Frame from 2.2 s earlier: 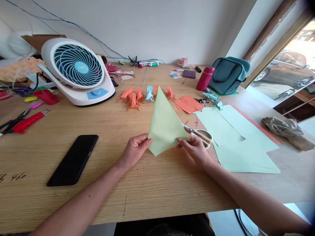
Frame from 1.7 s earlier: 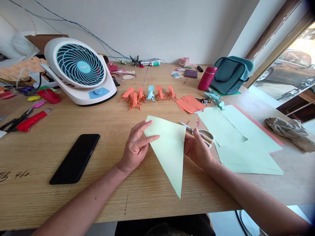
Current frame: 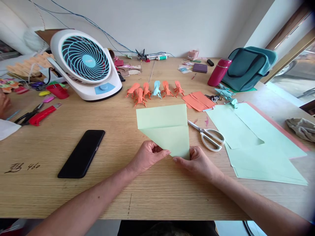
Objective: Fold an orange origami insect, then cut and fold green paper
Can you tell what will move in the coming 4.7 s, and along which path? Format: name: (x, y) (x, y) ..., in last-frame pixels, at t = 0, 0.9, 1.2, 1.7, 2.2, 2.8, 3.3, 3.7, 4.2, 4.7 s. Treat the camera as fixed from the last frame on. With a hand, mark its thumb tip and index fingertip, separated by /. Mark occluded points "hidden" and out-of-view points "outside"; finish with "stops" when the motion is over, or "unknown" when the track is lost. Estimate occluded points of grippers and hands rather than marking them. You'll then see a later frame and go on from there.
folded light green paper: (167, 128) (168, 126) (169, 127) (171, 129) (172, 136) (178, 131) (178, 157) (178, 160) (179, 158) (181, 151)
left hand: (171, 152)/(162, 157) (151, 128)/(145, 133) (151, 128)/(147, 132) (153, 129)/(149, 133) (156, 132)/(152, 134) (157, 136)/(154, 135) (156, 157)/(166, 156) (154, 171)/(166, 159) (166, 182)/(173, 164) (173, 167)/(171, 168)
right hand: (173, 161)/(184, 164) (186, 159)/(193, 164) (190, 165)/(198, 169) (196, 172)/(204, 175) (191, 138)/(190, 132) (197, 136)/(199, 138) (192, 159)/(180, 154) (194, 179)/(181, 159) (192, 180)/(181, 160) (193, 173)/(186, 166)

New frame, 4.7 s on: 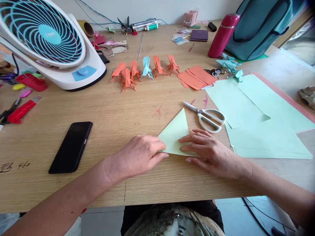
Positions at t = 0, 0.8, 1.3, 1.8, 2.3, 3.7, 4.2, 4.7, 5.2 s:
folded light green paper: (175, 136) (176, 133) (177, 133) (180, 129) (180, 129) (170, 119) (181, 135) (178, 129) (178, 128)
left hand: (166, 154)/(165, 155) (164, 136)/(167, 132) (163, 135)/(164, 133) (172, 141)/(176, 142) (170, 142)/(175, 140) (159, 121)/(157, 111) (177, 138)/(180, 125) (171, 134)/(181, 118) (168, 131)/(178, 119)
right hand: (188, 158)/(180, 152) (186, 137)/(184, 130) (188, 139)/(186, 132) (187, 138)/(184, 131) (194, 143)/(185, 128) (189, 132)/(192, 108) (189, 131)/(197, 135) (188, 122)/(196, 130) (191, 120)/(195, 108)

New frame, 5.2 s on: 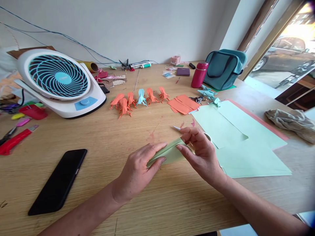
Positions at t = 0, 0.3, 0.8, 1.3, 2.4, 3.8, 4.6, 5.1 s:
folded light green paper: (168, 153) (169, 154) (170, 156) (172, 158) (181, 145) (158, 163) (168, 187) (158, 216)
left hand: (161, 157)/(168, 146) (161, 158)/(168, 147) (161, 160)/(171, 150) (161, 161)/(171, 151) (148, 144)/(146, 137) (132, 183)/(138, 187) (128, 164)/(127, 161) (136, 164)/(131, 169)
right hand: (179, 145)/(181, 136) (179, 145)/(178, 142) (180, 146)/(180, 146) (179, 146)/(180, 148) (206, 133)/(207, 136) (190, 166)/(183, 170) (195, 166)/(196, 169) (190, 196)/(191, 201)

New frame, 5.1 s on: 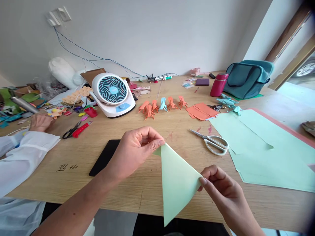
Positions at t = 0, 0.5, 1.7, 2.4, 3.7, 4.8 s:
folded light green paper: (176, 180) (176, 176) (173, 176) (166, 177) (170, 177) (174, 176)
left hand: (165, 140)/(161, 145) (176, 146)/(174, 147) (178, 148)/(178, 150) (171, 150)/(176, 149) (178, 164)/(179, 151) (180, 172)/(180, 152)
right hand: (201, 178)/(202, 183) (198, 184)/(194, 188) (178, 194)/(179, 169) (180, 189)/(170, 175) (186, 190)/(177, 176) (200, 201)/(191, 183)

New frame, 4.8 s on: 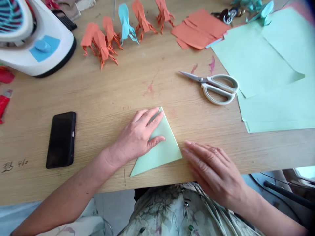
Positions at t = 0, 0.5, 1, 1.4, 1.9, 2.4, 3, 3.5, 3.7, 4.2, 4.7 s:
folded light green paper: (160, 149) (161, 150) (162, 149) (163, 147) (163, 147) (163, 147) (163, 147) (163, 146) (163, 145) (168, 143) (166, 155)
left hand: (167, 142)/(165, 115) (168, 142)/(167, 115) (175, 145)/(167, 116) (175, 146)/(166, 115) (175, 147)/(167, 116) (175, 146)/(167, 116) (174, 146)/(167, 115) (175, 146)/(166, 116) (174, 145)/(168, 115) (175, 149)/(169, 116) (172, 141)/(166, 123)
right hand: (193, 168)/(183, 153) (196, 169)/(180, 158) (194, 170)/(179, 158) (194, 169)/(178, 158) (195, 178)/(182, 171) (193, 182)/(179, 170) (193, 181)/(180, 169) (192, 178)/(182, 168) (192, 178)/(183, 168) (192, 177)/(183, 168) (193, 175)/(184, 168)

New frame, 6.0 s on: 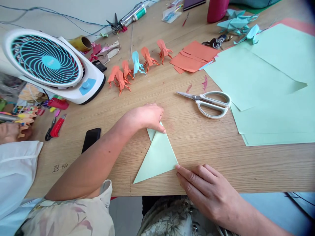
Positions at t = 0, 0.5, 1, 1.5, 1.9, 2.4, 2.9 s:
left hand: (165, 133)/(159, 123) (160, 126)/(155, 122) (158, 118)/(156, 120) (166, 146)/(167, 133) (173, 155)/(166, 128) (173, 158)/(167, 127) (170, 154)/(168, 128)
right hand: (190, 186)/(180, 179) (189, 186)/(180, 179) (189, 188)/(178, 177) (186, 187)/(176, 176) (182, 145)/(174, 143) (181, 148)/(175, 147) (190, 171)/(178, 164)

